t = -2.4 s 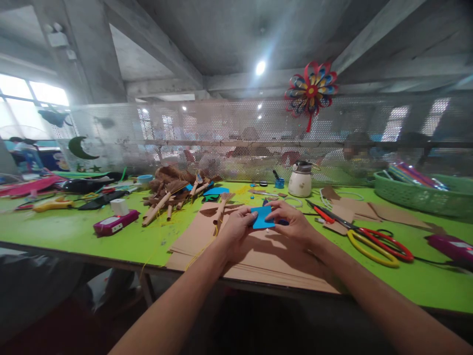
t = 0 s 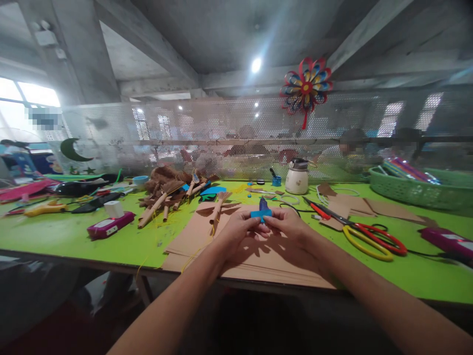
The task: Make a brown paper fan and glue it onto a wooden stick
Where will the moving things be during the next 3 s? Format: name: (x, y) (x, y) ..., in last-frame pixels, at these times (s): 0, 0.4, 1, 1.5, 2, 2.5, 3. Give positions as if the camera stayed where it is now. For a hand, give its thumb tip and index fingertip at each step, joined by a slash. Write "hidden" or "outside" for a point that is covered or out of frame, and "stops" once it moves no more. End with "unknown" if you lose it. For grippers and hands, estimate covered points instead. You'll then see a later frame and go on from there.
small blue paper piece: (261, 214) (261, 214) (265, 214) (262, 213) (264, 220) (264, 224) (264, 225)
left hand: (266, 219)/(267, 223) (266, 217)/(266, 223) (267, 218)/(267, 225) (258, 218)/(261, 220) (265, 224)/(266, 221) (271, 233)/(271, 231) (270, 232)/(272, 229)
right hand: (263, 219)/(269, 228) (265, 219)/(273, 228) (266, 222)/(271, 230) (274, 213)/(266, 201) (273, 227)/(267, 223) (275, 236)/(270, 233) (276, 238)/(270, 236)

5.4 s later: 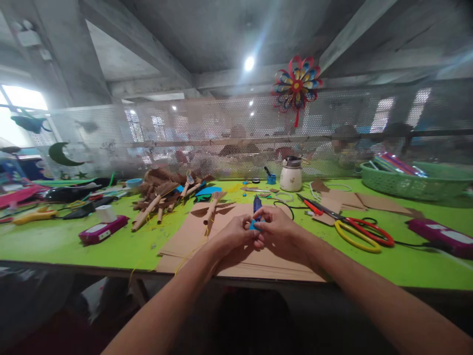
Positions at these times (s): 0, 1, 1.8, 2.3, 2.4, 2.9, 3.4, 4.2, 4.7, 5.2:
small blue paper piece: (254, 226) (256, 217) (256, 220) (254, 221) (256, 225) (258, 220) (255, 214) (258, 215) stops
left hand: (265, 234)/(260, 229) (256, 224)/(261, 223) (261, 227)/(260, 228) (260, 228)/(261, 228) (261, 230)/(262, 230) (263, 224)/(260, 231) (255, 220)/(254, 223) (260, 222)/(263, 229) (264, 222)/(267, 228) (265, 222)/(264, 230)

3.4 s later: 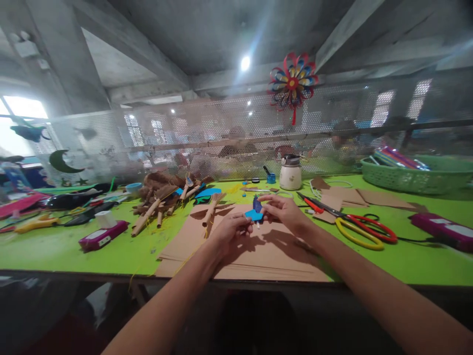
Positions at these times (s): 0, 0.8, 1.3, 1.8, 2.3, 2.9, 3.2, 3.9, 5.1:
left hand: (254, 221)/(253, 224) (258, 223)/(262, 230) (262, 222)/(266, 229) (264, 223)/(263, 231) (261, 223)/(261, 232) (259, 222)/(258, 230) stops
right hand: (263, 209)/(257, 206) (261, 219)/(262, 221) (260, 218)/(263, 217) (259, 219)/(262, 214) (259, 218)/(259, 211) (256, 217)/(262, 224) (256, 215)/(263, 224) (256, 211)/(262, 221) (257, 218)/(261, 222)

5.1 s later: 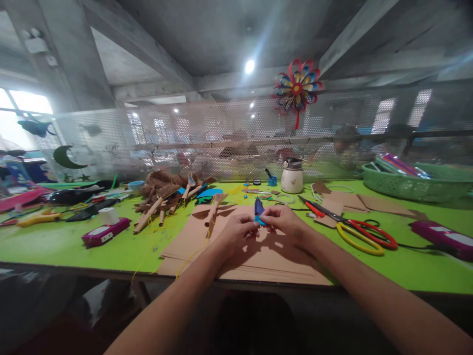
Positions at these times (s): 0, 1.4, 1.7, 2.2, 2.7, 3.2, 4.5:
right hand: (260, 219)/(263, 223) (262, 225)/(259, 219) (263, 221)/(262, 218) (264, 226)/(262, 222) (267, 227)/(265, 224) (266, 228)/(265, 225) (263, 230)/(261, 225)

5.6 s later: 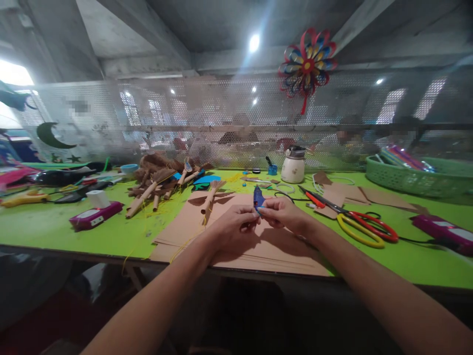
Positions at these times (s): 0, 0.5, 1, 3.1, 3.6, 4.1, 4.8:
small blue paper piece: (259, 214) (255, 211) (258, 211) (248, 193) (240, 188) (235, 181) (244, 198)
large scissors with yellow and red handles: (347, 216) (347, 216) (347, 216) (342, 216) (356, 199) (263, 218) (252, 243)
left hand: (261, 217)/(260, 226) (258, 217)/(259, 223) (258, 211)/(260, 222) (250, 198)/(249, 208) (241, 193)/(244, 202) (236, 191)/(241, 204) (244, 208)/(243, 226)
right hand: (259, 210)/(266, 220) (256, 211)/(265, 222) (258, 208)/(264, 221) (347, 222)/(340, 213) (354, 204)/(344, 197) (256, 220)/(259, 215) (258, 260)/(248, 232)

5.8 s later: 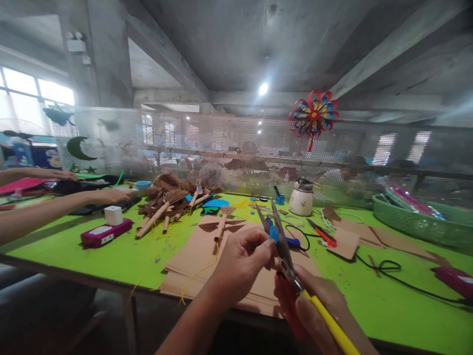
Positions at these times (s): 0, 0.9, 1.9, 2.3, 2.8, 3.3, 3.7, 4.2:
small blue paper piece: (273, 234) (271, 235) (264, 240) (272, 254) (266, 259) (278, 236) (280, 223) (272, 227)
large scissors with yellow and red handles: (297, 284) (298, 289) (300, 285) (320, 279) (338, 249) (349, 254) (373, 264) (373, 264)
left hand: (277, 243)/(275, 264) (272, 246)/(269, 265) (267, 250)/(260, 267) (272, 259)/(268, 280) (263, 261)/(265, 284) (280, 241)/(278, 255) (282, 226)/(279, 239) (273, 225)/(276, 239)
right hand: (291, 296)/(273, 271) (293, 292)/(271, 282) (297, 289)/(278, 297) (303, 282)/(295, 275) (338, 252)/(337, 245) (306, 240)/(297, 237) (283, 229)/(275, 223) (276, 228)/(272, 226)

